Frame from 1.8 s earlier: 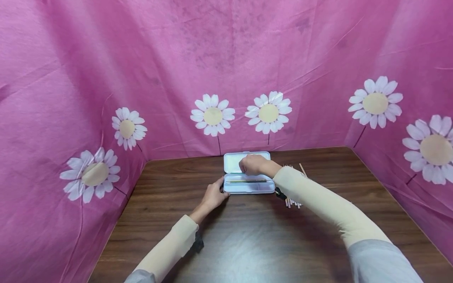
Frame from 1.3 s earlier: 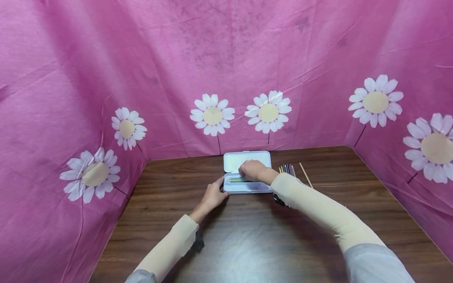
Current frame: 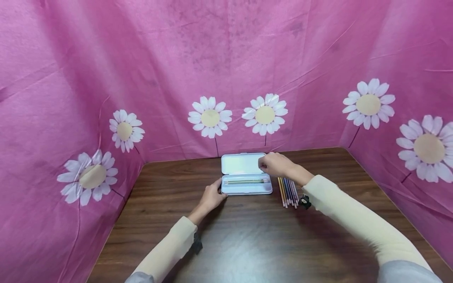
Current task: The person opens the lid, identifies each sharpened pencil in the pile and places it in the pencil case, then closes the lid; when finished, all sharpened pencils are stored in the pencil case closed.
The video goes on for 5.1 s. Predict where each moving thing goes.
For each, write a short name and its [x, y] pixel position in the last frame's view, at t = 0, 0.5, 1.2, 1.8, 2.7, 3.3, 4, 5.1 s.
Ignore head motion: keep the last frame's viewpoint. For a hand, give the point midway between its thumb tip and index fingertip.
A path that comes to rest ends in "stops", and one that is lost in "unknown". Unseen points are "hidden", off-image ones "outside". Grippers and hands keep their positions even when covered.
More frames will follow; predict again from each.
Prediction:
teal green pencil: hidden [294, 186] [294, 186] [298, 186] [294, 179] [279, 170] [253, 170] [246, 181]
right hand: [268, 170] [288, 169] [300, 185] [305, 189] [301, 181] [286, 172] [261, 171] [254, 178]

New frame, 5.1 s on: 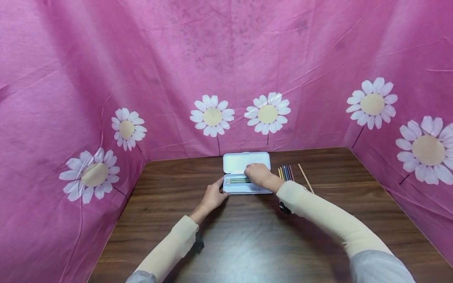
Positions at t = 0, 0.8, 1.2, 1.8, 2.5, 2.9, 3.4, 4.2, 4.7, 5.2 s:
blue-green pencil: [288, 186] [288, 186] [288, 186] [288, 186] [288, 186] [291, 186] [291, 185] [275, 172] [257, 168] [249, 171]
right hand: [255, 177] [260, 176] [276, 168] [294, 175] [295, 180] [297, 181] [298, 182] [279, 173] [263, 170] [254, 172]

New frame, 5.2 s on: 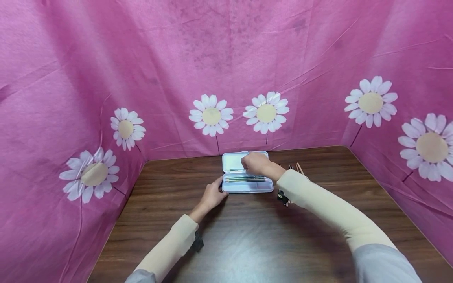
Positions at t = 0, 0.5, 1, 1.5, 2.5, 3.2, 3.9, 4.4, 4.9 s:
yellow pencil: [281, 187] [281, 187] [281, 187] [281, 187] [281, 187] [284, 185] [286, 184] [284, 178] [275, 169]
right hand: [253, 171] [251, 174] [250, 173] [253, 175] [276, 167] [291, 180] [290, 180] [288, 178] [279, 169]

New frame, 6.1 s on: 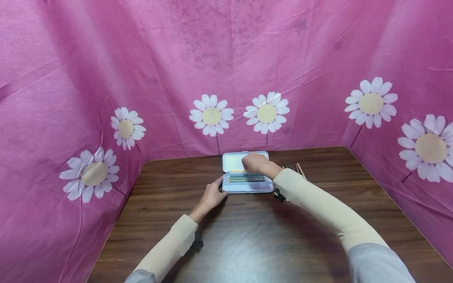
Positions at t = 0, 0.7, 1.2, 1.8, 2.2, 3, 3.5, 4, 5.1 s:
right hand: [253, 172] [251, 177] [252, 178] [254, 162] [251, 153] [245, 154] [243, 166] [245, 184] unknown

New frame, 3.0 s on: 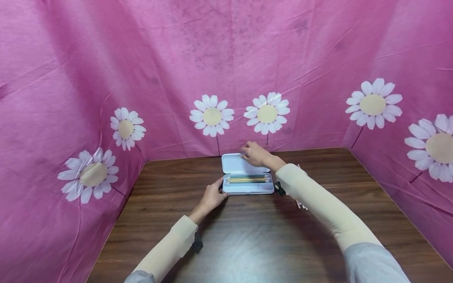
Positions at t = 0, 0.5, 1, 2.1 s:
right hand: [245, 155] [243, 167] [245, 186] unknown

